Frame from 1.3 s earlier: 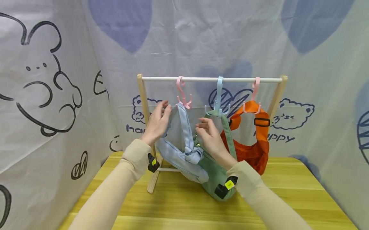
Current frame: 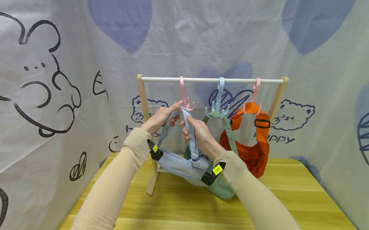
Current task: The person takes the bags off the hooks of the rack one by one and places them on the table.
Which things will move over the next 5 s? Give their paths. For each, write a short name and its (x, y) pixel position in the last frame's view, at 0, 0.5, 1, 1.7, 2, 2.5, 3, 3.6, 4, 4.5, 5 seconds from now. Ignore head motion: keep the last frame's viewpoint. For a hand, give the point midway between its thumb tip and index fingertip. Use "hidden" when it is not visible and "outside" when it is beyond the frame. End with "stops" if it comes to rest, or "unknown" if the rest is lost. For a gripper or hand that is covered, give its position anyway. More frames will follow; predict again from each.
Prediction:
light blue shoulder bag: (183, 166) (183, 166) (182, 161) (180, 159) (179, 159) (175, 171) (176, 173) (175, 174) (175, 174) (173, 188) (173, 192)
left hand: (179, 112) (177, 110) (179, 108) (179, 106) (179, 109) (179, 117) (176, 121) (171, 123) (166, 123) (157, 128) (154, 138)
right hand: (183, 121) (182, 120) (181, 119) (181, 126) (185, 139) (192, 161) (195, 173) (193, 174) (197, 171) (196, 171) (199, 170)

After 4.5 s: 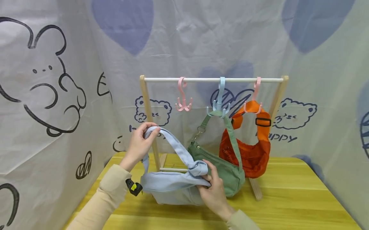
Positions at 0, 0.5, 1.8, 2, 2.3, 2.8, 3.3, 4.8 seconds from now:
light blue shoulder bag: (175, 186) (176, 191) (176, 187) (176, 187) (174, 186) (171, 193) (167, 200) (153, 211)
left hand: (159, 128) (156, 137) (155, 174) (156, 172) (154, 171) (150, 173) (147, 173) (127, 195)
right hand: (197, 169) (200, 169) (202, 163) (201, 163) (200, 164) (194, 171) (187, 177) (184, 197)

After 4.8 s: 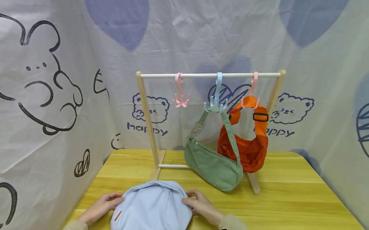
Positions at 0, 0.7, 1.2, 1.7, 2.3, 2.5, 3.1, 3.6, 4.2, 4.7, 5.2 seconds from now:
light blue shoulder bag: (152, 208) (144, 207) (140, 207) stops
green shoulder bag: (214, 166) (214, 166) (214, 166) (214, 166) (214, 166) (214, 166) (214, 166) (214, 166) (213, 166) (214, 170) (210, 174)
right hand: (183, 193) (173, 193) (169, 198) (169, 198) (189, 169) (199, 156) (228, 126) (226, 117) (219, 114) (217, 113) (221, 112)

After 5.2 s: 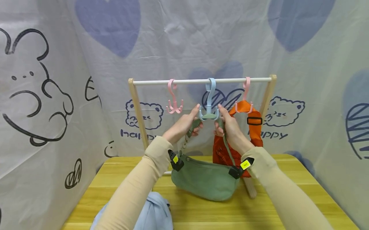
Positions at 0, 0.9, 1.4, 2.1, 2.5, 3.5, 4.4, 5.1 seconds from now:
green shoulder bag: (205, 180) (202, 170) (203, 168) (204, 166) (204, 167) (203, 169) (204, 175) (204, 182)
left hand: (199, 116) (198, 112) (200, 109) (198, 109) (195, 109) (195, 109) (201, 117) (198, 121)
right hand: (215, 116) (212, 116) (214, 116) (212, 116) (206, 114) (205, 113) (210, 149) (217, 168)

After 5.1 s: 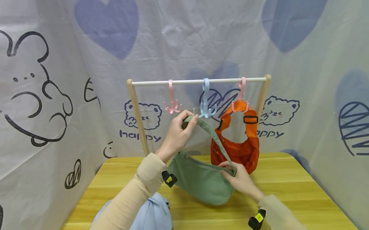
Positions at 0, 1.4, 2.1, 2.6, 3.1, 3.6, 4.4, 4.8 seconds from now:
green shoulder bag: (202, 180) (214, 172) (215, 173) (213, 177) (212, 184) (211, 186) (215, 197) (217, 209)
left hand: (196, 120) (181, 156) (178, 141) (183, 145) (190, 158) (189, 161) (187, 173) (184, 185)
right hand: (215, 166) (230, 161) (230, 161) (228, 163) (228, 163) (230, 161) (234, 179) (232, 190)

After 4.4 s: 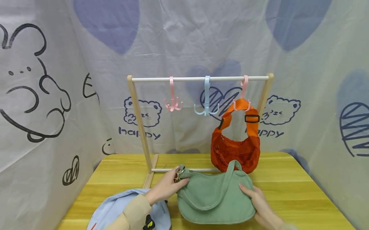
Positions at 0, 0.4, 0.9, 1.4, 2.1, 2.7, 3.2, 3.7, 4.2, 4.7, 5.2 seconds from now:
light blue shoulder bag: (131, 212) (131, 212) (131, 212) (130, 213) (123, 213) stops
green shoulder bag: (215, 196) (216, 208) (214, 216) (211, 218) (204, 219) stops
left hand: (187, 172) (184, 184) (176, 196) (168, 209) (160, 212) (166, 203) (188, 173) (204, 150) (212, 140) (222, 127) (219, 120)
right hand: (233, 178) (232, 189) (232, 194) (233, 204) (229, 206) (229, 200) (224, 183) (227, 156) (231, 140) (241, 124) (243, 111)

